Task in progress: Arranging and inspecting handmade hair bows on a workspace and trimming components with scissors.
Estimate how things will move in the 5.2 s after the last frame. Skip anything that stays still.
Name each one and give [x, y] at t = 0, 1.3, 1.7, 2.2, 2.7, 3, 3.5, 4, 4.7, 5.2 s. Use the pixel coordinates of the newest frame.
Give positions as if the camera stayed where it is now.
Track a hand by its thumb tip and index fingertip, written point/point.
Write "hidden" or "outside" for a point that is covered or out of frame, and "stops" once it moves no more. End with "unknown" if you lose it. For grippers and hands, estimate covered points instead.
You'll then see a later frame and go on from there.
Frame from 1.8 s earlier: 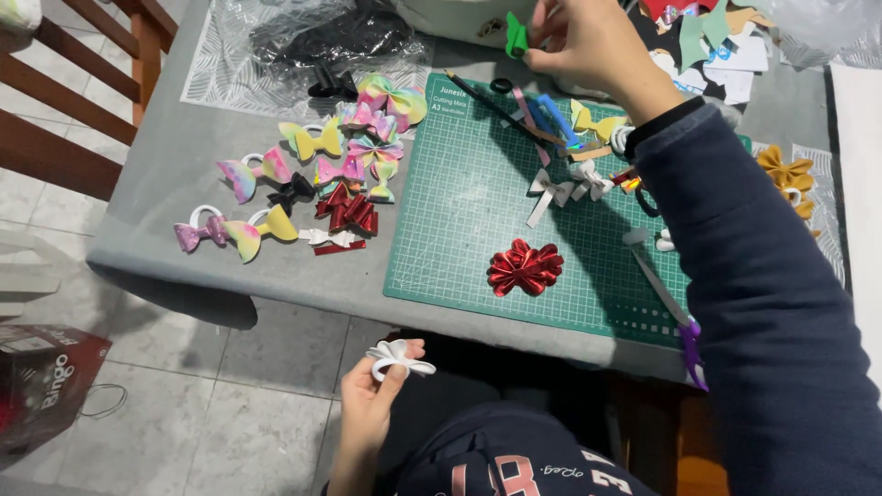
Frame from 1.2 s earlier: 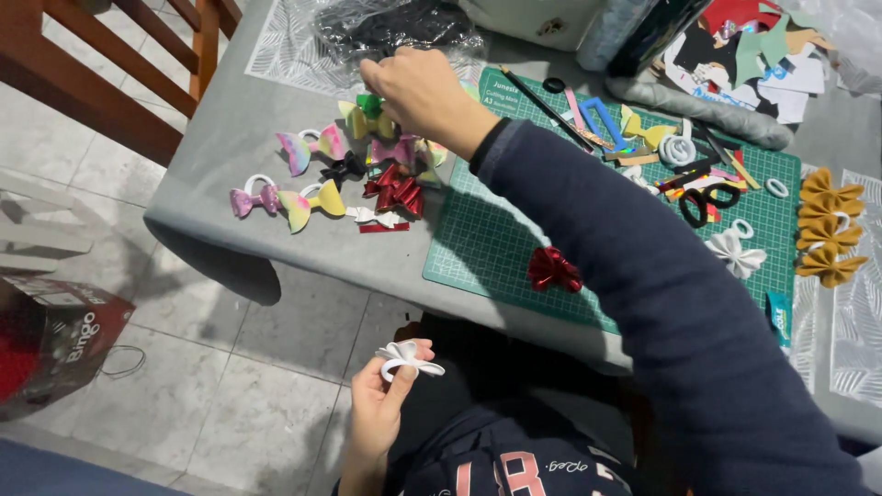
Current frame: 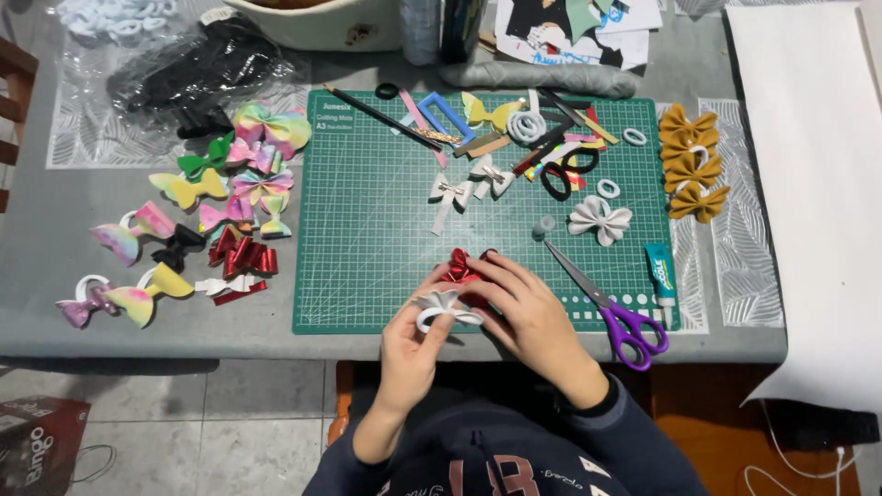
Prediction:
white pleated bow hair tie: [446, 309] [519, 304] [502, 320] [501, 322] [500, 324] [509, 331] [577, 281] [593, 215] [742, 127] [733, 118]
left hand: [450, 314]/[458, 301] [514, 355]/[494, 263] [486, 319]/[496, 298] [492, 338]/[484, 289] [483, 348]/[465, 274] [496, 339]/[493, 301] [521, 339]/[520, 310] [456, 386]/[458, 364] [498, 424]/[510, 398] [834, 457]/[814, 380]
right hand: [476, 316]/[467, 283] [538, 310]/[547, 312] [527, 333]/[533, 334] [517, 343]/[519, 306] [511, 344]/[527, 301] [515, 350]/[532, 304] [598, 291]/[596, 272] [612, 223]/[610, 214] [755, 135]/[761, 102] [757, 69]/[772, 49]

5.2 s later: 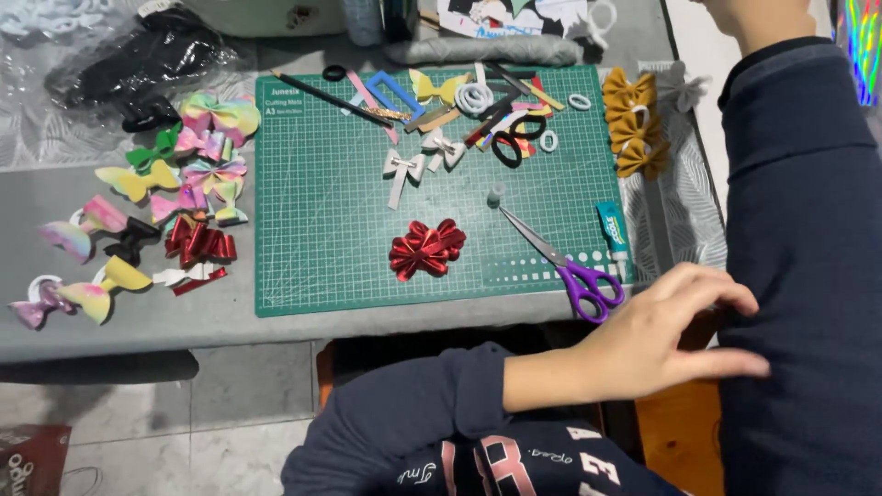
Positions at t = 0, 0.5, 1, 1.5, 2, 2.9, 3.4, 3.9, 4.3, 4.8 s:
white pleated bow hair tie: [590, 22] [590, 22] [598, 17] [668, 115] stops
yellow butterfly bow: [438, 90] [438, 90] [438, 90] [438, 90] [438, 90] [440, 68] [219, 66] [125, 251] [135, 253] [135, 253]
black pencil: [332, 99] [332, 99] [332, 99] [332, 99] [332, 99] [332, 99] [332, 99] [332, 99] [315, 96] [340, 66]
left hand: [758, 374]/[741, 310] [690, 428]/[689, 422] [447, 346]/[459, 319] [182, 29]/[212, 28] outside [428, 71]/[424, 62] [226, 85]/[208, 66] [121, 252]/[110, 242] [133, 221]/[113, 203] [345, 121]/[334, 111]
right hand: [692, 40]/[703, 20] [658, 4]/outside [632, 10]/[627, 2] [583, 202]/[564, 189] [346, 477]/[350, 453] [454, 399]/[430, 383] [495, 356]/[479, 340] [486, 297]/[466, 278] [343, 114]/[343, 95] [374, 86]/[365, 58]

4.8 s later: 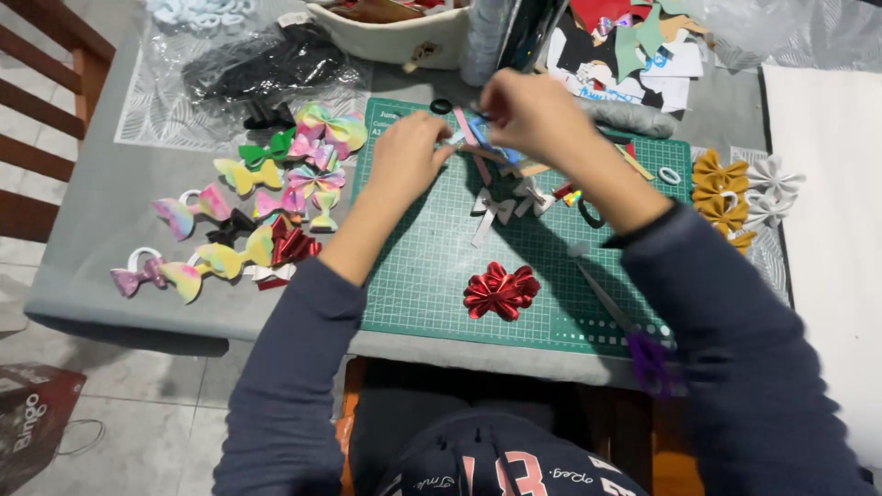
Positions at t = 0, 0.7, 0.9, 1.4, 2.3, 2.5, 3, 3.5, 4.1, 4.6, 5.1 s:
black pencil: [462, 105] [699, 246] [688, 267] [676, 258] stops
gray wrapped padded roll: [613, 116] [613, 116] [613, 116] [613, 116] [581, 84] [590, 71] [603, 74] stops
pink patterned strip: hidden hidden hidden hidden hidden hidden hidden hidden [637, 115] [546, 103] [548, 98]
left hand: [454, 155]/[445, 144] [377, 291]/[375, 277] [300, 413]/[297, 404] [291, 367]/[288, 357] [395, 286]/[395, 285] [397, 286]/[397, 286] [398, 284]/[397, 283] [396, 283]/[396, 283] [404, 281]/[402, 279] [472, 190]/[466, 187] [475, 136]/[471, 135]
right hand: [493, 129]/[492, 103] [725, 271]/[727, 249] [714, 286]/[716, 266] [673, 181]/[682, 171] [580, 92]/[587, 80] [590, 72]/[601, 61] [626, 118]/[621, 110] [587, 117]/[573, 112] [649, 112]/[646, 106] [568, 109]/[572, 103] [598, 128]/[612, 119]

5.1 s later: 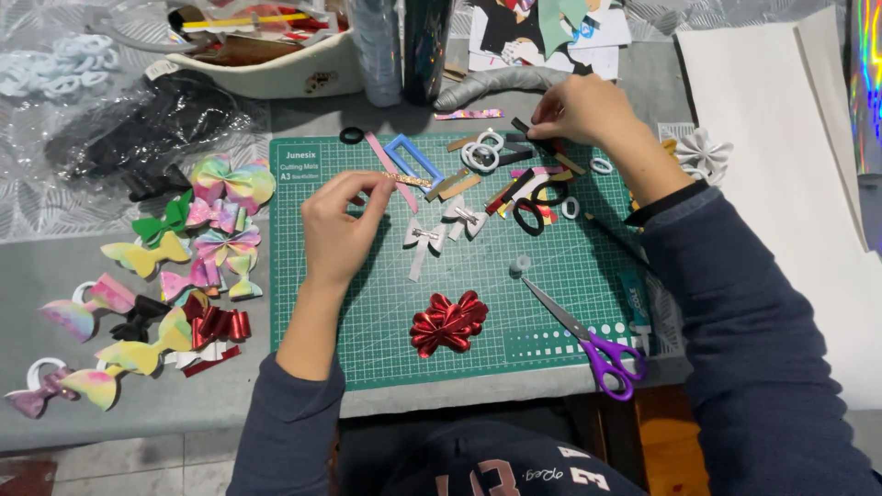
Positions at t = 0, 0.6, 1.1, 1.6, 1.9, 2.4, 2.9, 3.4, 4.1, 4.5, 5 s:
black strip: [529, 132] [522, 133] [526, 116] [526, 114] [526, 114] [526, 114] [526, 114] [526, 114] hidden hidden hidden
black strip: [515, 157] [515, 157] [515, 157] [515, 152] [544, 136] [527, 105] [528, 107] [528, 107] hidden hidden hidden
bunch of pale blue hair ties: [482, 152] [482, 152] [482, 152] [482, 152] [482, 152] [482, 152] [482, 152] [497, 157] [524, 101] [463, 118] [424, 122]
left hand: [390, 182]/[386, 180] [391, 185]/[387, 183] [390, 186]/[386, 183] [390, 186]/[387, 183] [390, 187]/[386, 186] [386, 187]/[382, 184] [386, 186]/[382, 183] [388, 185]/[382, 183] [386, 185]/[380, 186] [371, 179]/[366, 182] [368, 178]/[360, 181]
right hand: [530, 133]/[544, 120] [528, 139]/[529, 124] [533, 119]/[534, 105] [525, 160]/[527, 147] [571, 128]/[565, 117] [546, 108]/[544, 95] [532, 146]/[531, 134] [512, 177]/[525, 166] [527, 124]/[535, 104] [471, 139]/[479, 123] [477, 162]/[485, 142]

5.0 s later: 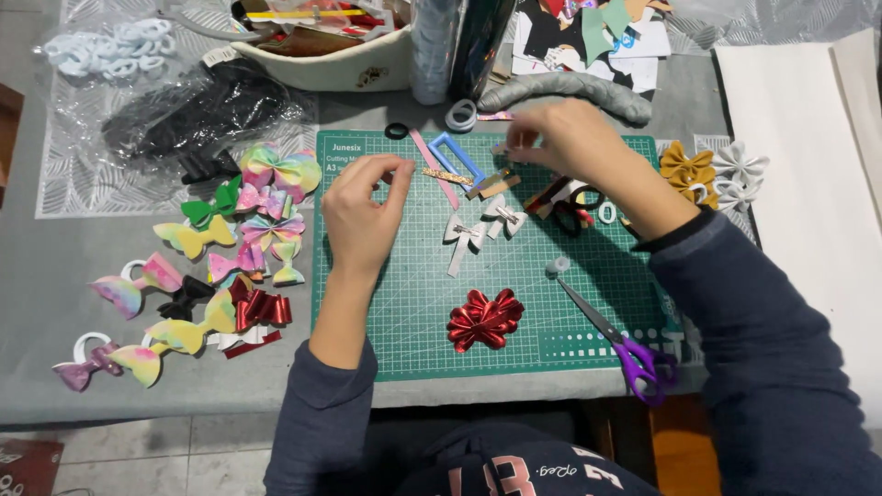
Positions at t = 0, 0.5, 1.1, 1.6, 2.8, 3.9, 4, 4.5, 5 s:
left hand: [409, 164]/[401, 167] [459, 249]/[456, 244] [239, 383]/[210, 363] [236, 363]/[221, 348] [234, 345]/[225, 337] [242, 356]/[223, 340] [245, 353]/[228, 338] [252, 339]/[242, 325] [383, 192]/[375, 186]
right hand: [510, 156]/[518, 137] [524, 168]/[523, 152] [529, 170]/[529, 154] [528, 179]/[529, 165] [508, 205]/[508, 194] [523, 193]/[520, 179] [554, 142]/[561, 130] [527, 113]/[525, 102] [526, 112]/[524, 102]

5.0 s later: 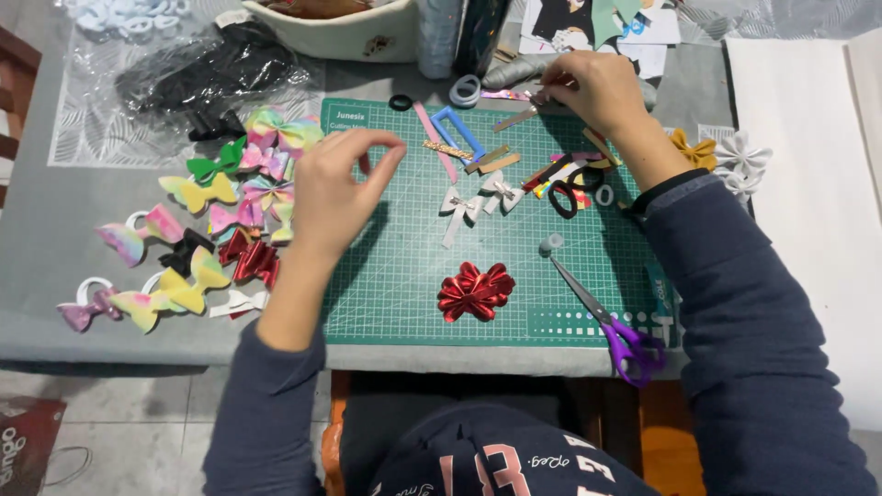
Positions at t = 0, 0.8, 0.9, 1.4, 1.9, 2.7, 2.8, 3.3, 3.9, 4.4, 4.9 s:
iridescent gold strip: [514, 120] [517, 112] [518, 105] [527, 102] stops
dull gold strip: [487, 158] [487, 158] [487, 158] [487, 158] [521, 126] [531, 106] stops
red strip with tan back: [499, 163] [499, 163] [499, 163] [499, 163] [499, 163] [495, 159] [502, 161] [465, 209] [466, 183] [583, 86] [591, 107]
left hand: [402, 153]/[394, 147] [412, 141]/[406, 138] [412, 141]/[406, 138] [412, 142]/[406, 138] [410, 143]/[404, 139] [410, 143]/[404, 138] [412, 143]/[405, 138] [444, 162]/[476, 196] [460, 187]/[466, 182] [438, 159]/[442, 154] [439, 157]/[441, 151]
right hand: [547, 92]/[547, 81] [535, 118]/[533, 109] [536, 112]/[534, 104] [529, 126]/[525, 118] [529, 128]/[525, 119] [516, 147]/[509, 142] [514, 146]/[508, 136] [495, 225]/[496, 230] [486, 186]/[486, 171] [609, 85]/[601, 81] [615, 107]/[629, 95]

